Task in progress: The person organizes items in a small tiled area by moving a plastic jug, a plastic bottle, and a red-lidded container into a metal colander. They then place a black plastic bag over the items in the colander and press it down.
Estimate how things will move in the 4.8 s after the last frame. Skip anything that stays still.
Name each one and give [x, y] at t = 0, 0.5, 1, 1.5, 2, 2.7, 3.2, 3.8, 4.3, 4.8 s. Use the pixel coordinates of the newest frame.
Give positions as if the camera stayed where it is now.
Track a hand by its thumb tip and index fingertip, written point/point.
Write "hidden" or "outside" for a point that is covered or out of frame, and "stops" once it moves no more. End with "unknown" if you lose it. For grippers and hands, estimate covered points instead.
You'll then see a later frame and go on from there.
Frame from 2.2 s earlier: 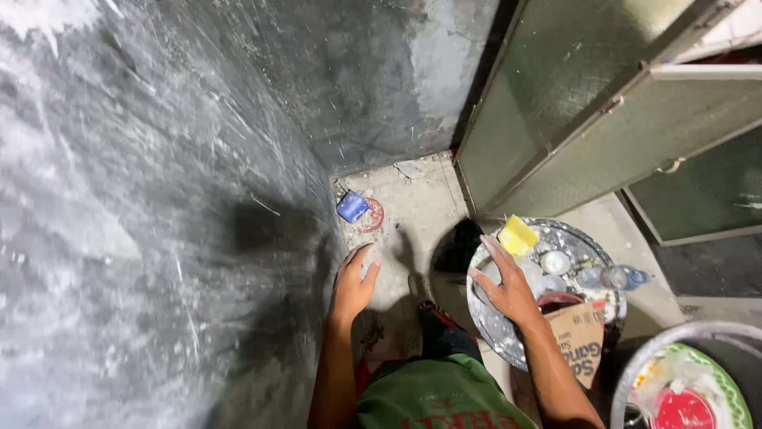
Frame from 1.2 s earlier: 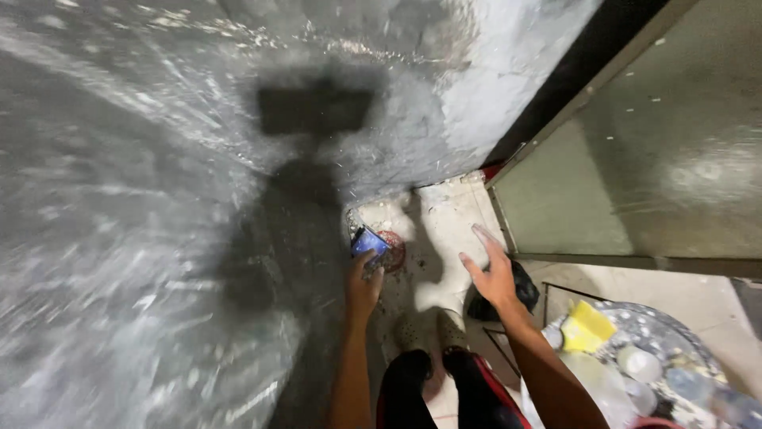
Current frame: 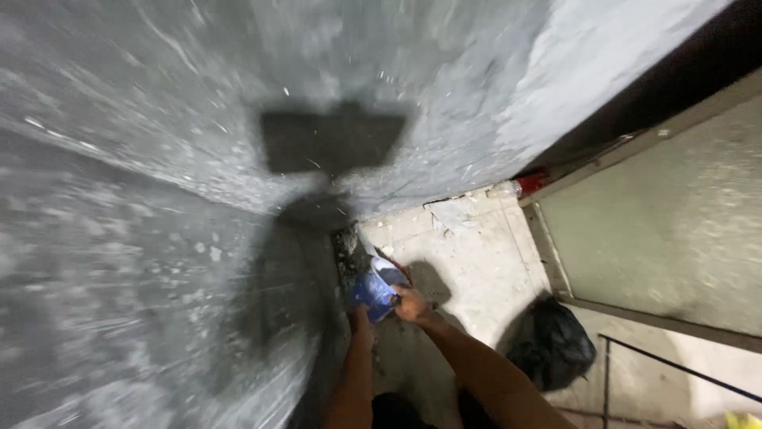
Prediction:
blue plastic dipper with white handle: [377, 290] [460, 289] [540, 301] [624, 411] outside outside outside outside outside outside
left hand: [364, 298]/[367, 293] [411, 272]/[408, 262] [525, 283]/[526, 272] [674, 427]/[666, 402] outside outside outside outside outside outside
right hand: [387, 301]/[385, 283] [493, 343]/[485, 331] outside/[744, 420] outside outside outside outside outside outside outside

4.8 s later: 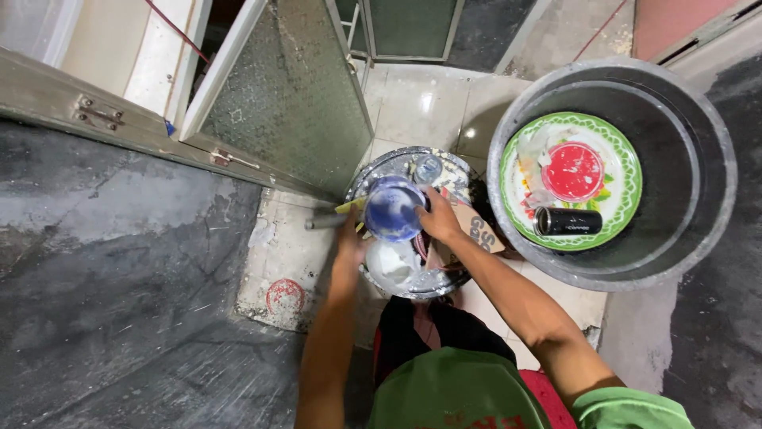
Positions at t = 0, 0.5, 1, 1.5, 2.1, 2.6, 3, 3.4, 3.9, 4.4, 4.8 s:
blue plastic dipper with white handle: [395, 209] [354, 187] [349, 182] [357, 176] [383, 175] [385, 176] stops
small white plastic cup: hidden hidden hidden [395, 191] [398, 210] [401, 221] [400, 217] [388, 187] [391, 174] stops
clear plastic cup: [388, 218] [388, 218] [388, 218] [388, 218] [388, 218] [388, 218] [388, 218] [388, 218] [388, 218] [388, 218] [416, 206]
left hand: [353, 207]/[359, 206] [324, 212]/[335, 213] [320, 216]/[329, 218] [329, 205]/[338, 207] [353, 199]/[363, 201] [361, 205]/[370, 207] [369, 214]/[370, 212] [379, 217]/[381, 215] [396, 232]/[391, 217] [406, 240]/[397, 213] [404, 239]/[401, 215]
right hand: [418, 207]/[417, 187] [391, 193]/[391, 186] [387, 198]/[387, 184] [406, 187]/[405, 180] [407, 205]/[408, 199] [408, 218]/[409, 209] [409, 212]/[410, 202] [400, 190]/[403, 186] [413, 223]/[421, 203] [418, 226]/[419, 214] [409, 222]/[417, 205]

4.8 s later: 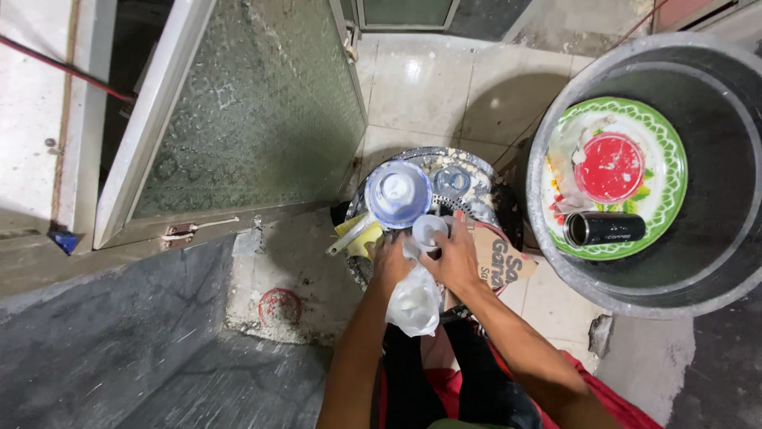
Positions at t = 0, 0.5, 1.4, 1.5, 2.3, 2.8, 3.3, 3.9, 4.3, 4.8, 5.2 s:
blue plastic dipper with white handle: [398, 193] [398, 193] [387, 192] [388, 191] [364, 169] stops
clear plastic cup: [429, 231] [368, 181] stops
left hand: [414, 262]/[408, 234] [419, 260]/[400, 232] [357, 222]/[367, 217] [354, 225]/[363, 220] [314, 314]/[315, 307] outside outside [195, 402]/[193, 396] [178, 410]/[179, 403] [198, 348]/[196, 343] [242, 282]/[229, 281]
right hand: [423, 255]/[432, 234] [413, 234]/[414, 219] [385, 212]/[393, 195] [383, 210]/[390, 188] [391, 274]/[390, 261] [366, 336]/[359, 324] [329, 358]/[322, 350] [247, 330]/[243, 318] [225, 321]/[223, 312] [222, 266]/[221, 258] [243, 232]/[239, 226]

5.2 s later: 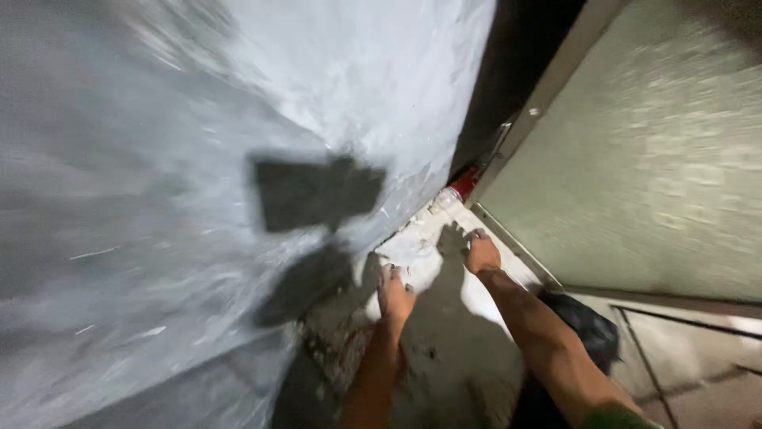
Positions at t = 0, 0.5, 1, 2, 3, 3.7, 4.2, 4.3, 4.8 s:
plastic bottle with red label: [457, 191] [476, 179] [452, 216] outside outside outside outside outside outside
crumpled white plastic bag: [411, 254] [413, 255] [418, 269] outside outside outside outside outside outside
left hand: [412, 285]/[402, 267] [418, 268]/[417, 256] [407, 265]/[402, 250] outside/[702, 420] outside outside outside outside outside
right hand: [466, 248]/[467, 237] [447, 205]/[442, 193] [453, 232]/[447, 210] outside outside outside outside outside outside

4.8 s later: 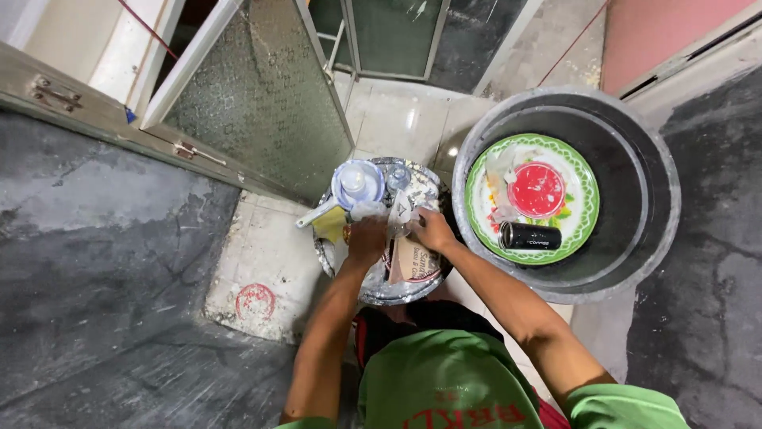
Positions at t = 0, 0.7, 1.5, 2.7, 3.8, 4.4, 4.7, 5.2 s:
plastic bottle with red label: [402, 226] [406, 232] [422, 232] [350, 182] hidden [342, 142] [338, 161] [316, 115]
crumpled white plastic bag: [370, 214] [370, 239] [367, 233] [311, 221] [305, 207] [305, 214] [304, 220] [310, 205]
left hand: [382, 233]/[385, 219] [364, 243]/[361, 233] [367, 249]/[367, 239] [301, 235]/[299, 230] [293, 222]/[292, 219] [289, 226]/[287, 222] [288, 231]/[286, 227] [293, 212]/[293, 205]
right hand: [408, 226]/[413, 218] [434, 225]/[430, 218] [458, 230]/[456, 224] [360, 195]/[357, 185] [355, 193]/[361, 186] [358, 177]/[371, 159] [354, 189]/[366, 168] [335, 167]/[340, 132]

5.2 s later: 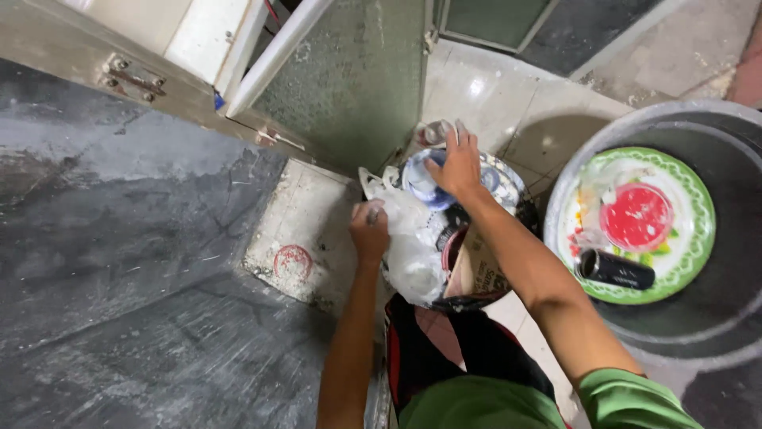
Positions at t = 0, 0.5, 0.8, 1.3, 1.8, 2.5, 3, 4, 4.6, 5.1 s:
crumpled white plastic bag: [395, 205] [405, 192] [426, 193] [450, 206] [432, 187] [436, 180] stops
left hand: [379, 212]/[380, 205] [386, 209]/[388, 207] [421, 199]/[420, 194] [426, 210]/[428, 202] [427, 221]/[427, 212] [438, 218]/[441, 205] [437, 221]/[440, 206] [347, 304]/[344, 295] [283, 340]/[282, 333] [237, 351]/[236, 345]
right hand: [430, 167]/[446, 129] [434, 161]/[437, 152] [434, 194]/[433, 173] [464, 195]/[462, 182] [445, 194]/[445, 186] [456, 223]/[459, 211] [488, 231]/[492, 221] [462, 258]/[464, 246] [407, 264]/[407, 256] [330, 271]/[329, 261]

